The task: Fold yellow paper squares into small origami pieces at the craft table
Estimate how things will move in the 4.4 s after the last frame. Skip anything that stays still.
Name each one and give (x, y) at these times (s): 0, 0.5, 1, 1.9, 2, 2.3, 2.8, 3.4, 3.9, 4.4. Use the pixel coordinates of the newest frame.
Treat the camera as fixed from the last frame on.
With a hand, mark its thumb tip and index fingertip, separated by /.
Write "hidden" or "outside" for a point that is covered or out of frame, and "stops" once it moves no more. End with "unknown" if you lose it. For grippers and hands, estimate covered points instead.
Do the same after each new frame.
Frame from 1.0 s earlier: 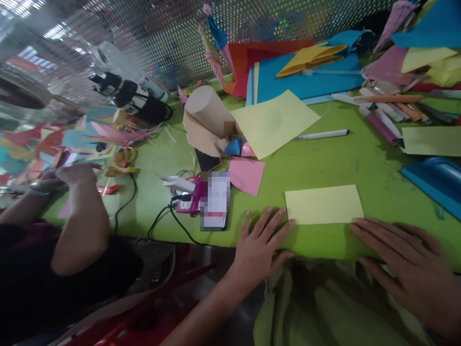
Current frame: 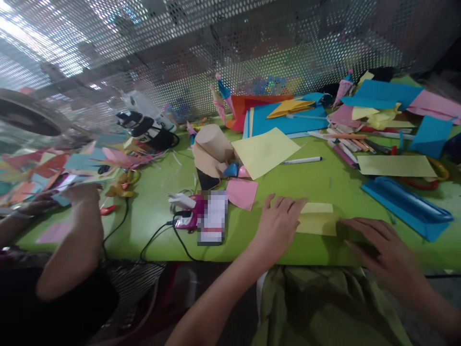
pale yellow creased origami paper square: (311, 219) (313, 240) (318, 236) (315, 219) (315, 219) (313, 220) (312, 219) stops
left hand: (294, 218)/(304, 203) (290, 217)/(296, 225) (282, 240)/(302, 234) (287, 224)/(285, 228) (286, 222)/(284, 226) (285, 224)/(280, 212) (282, 222)/(282, 211) (282, 220)/(281, 210) stops
right hand: (351, 241)/(343, 222) (362, 236)/(334, 218) (348, 242)/(328, 241) (340, 227)/(342, 223) (340, 224)/(343, 216) (343, 229)/(332, 219) (345, 231)/(328, 215) (344, 233)/(327, 214) (337, 226)/(324, 213) (336, 226)/(323, 211)

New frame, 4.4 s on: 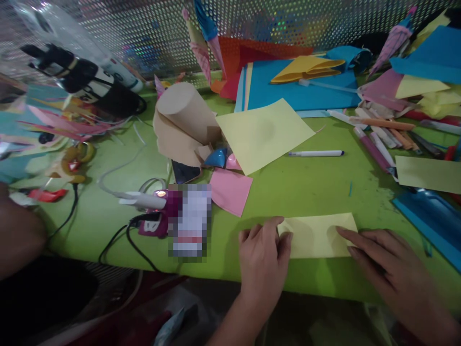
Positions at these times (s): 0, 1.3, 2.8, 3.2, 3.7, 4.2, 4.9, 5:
pale yellow creased origami paper square: (318, 236) (318, 232) (321, 232) (326, 236) (321, 240) (321, 249) (351, 241) (354, 234)
left hand: (280, 231)/(283, 224) (320, 289)/(316, 246) (328, 296)/(320, 241) (316, 259)/(314, 222) (308, 253)/(308, 215) (296, 247)/(307, 220) (308, 231)/(300, 220) (308, 221)/(300, 218)
right hand: (352, 252)/(336, 229) (344, 277)/(331, 254) (344, 275)/(330, 247) (369, 248)/(362, 223) (341, 247)/(337, 214) (346, 248)/(335, 226) (409, 249)/(423, 254) (417, 243)/(426, 245)

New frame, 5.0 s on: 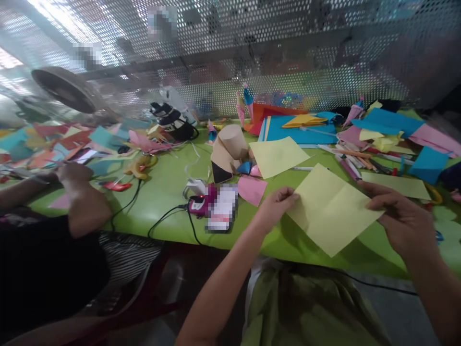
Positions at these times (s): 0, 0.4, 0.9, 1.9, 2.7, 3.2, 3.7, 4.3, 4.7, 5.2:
pale yellow creased origami paper square: (331, 207) (327, 188) (328, 189) (331, 199) (335, 196) (341, 206) (339, 209) (342, 203) (349, 195) (353, 190)
left hand: (303, 196)/(299, 201) (307, 175)/(302, 180) (304, 187)/(300, 186) (289, 189)/(298, 181) (321, 184)/(322, 191) (328, 191)/(328, 199) (330, 193)/(324, 202) (325, 192)/(317, 200) (312, 186)/(307, 195) (299, 177)/(297, 185)
right hand: (368, 212)/(369, 209) (351, 182)/(351, 173) (350, 187)/(351, 181) unknown

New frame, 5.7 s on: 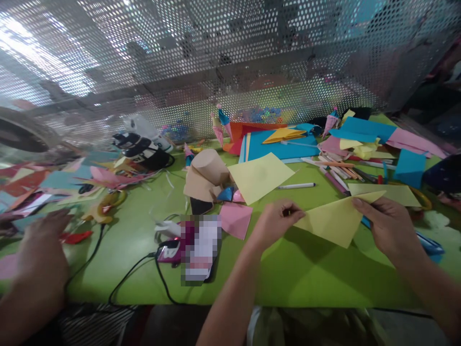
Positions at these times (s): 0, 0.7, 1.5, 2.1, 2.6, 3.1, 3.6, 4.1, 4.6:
pale yellow creased origami paper square: (336, 218) (320, 205) (323, 206) (321, 215) (321, 219) (320, 220) (320, 214) (322, 202) (331, 212)
left hand: (306, 213)/(304, 216) (301, 207)/(300, 212) (303, 207)/(305, 210) (306, 208)/(308, 211) (308, 208)/(310, 209) (310, 209)/(311, 213) (310, 209)/(310, 213) (295, 202)/(300, 204) (307, 205)/(310, 208)

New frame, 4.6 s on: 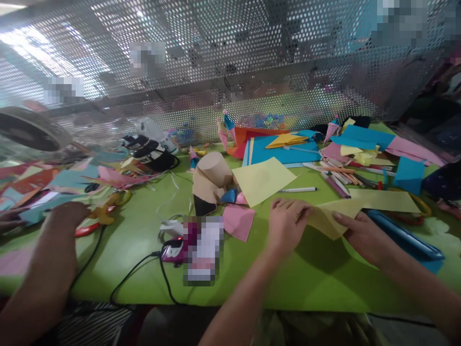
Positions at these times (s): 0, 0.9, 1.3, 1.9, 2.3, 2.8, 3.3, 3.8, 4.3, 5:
pale yellow creased origami paper square: (332, 215) (333, 211) (325, 205) (320, 212) (319, 221) (321, 216) (327, 200) (336, 212) stops
left hand: (309, 208)/(312, 211) (310, 207)/(314, 208) (299, 202)/(303, 206) (307, 208)/(311, 210) (310, 210)/(314, 212) (310, 208)/(312, 213) (298, 202)/(304, 204) (311, 207)/(314, 208) (311, 206)/(315, 206) (308, 207)/(313, 207)

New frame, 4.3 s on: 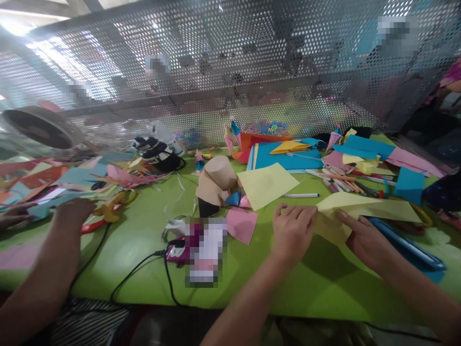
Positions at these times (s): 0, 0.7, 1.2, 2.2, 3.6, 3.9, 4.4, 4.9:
pale yellow creased origami paper square: (336, 217) (335, 219) (332, 221) (331, 222) (333, 222) (332, 211) (325, 220) (322, 224)
right hand: (337, 211)/(335, 217) (335, 213)/(331, 217) (334, 214)/(326, 213) (336, 214)/(333, 214) (344, 209)/(339, 210) (353, 207)/(364, 183) (336, 211)/(330, 209) (332, 214)/(327, 207)

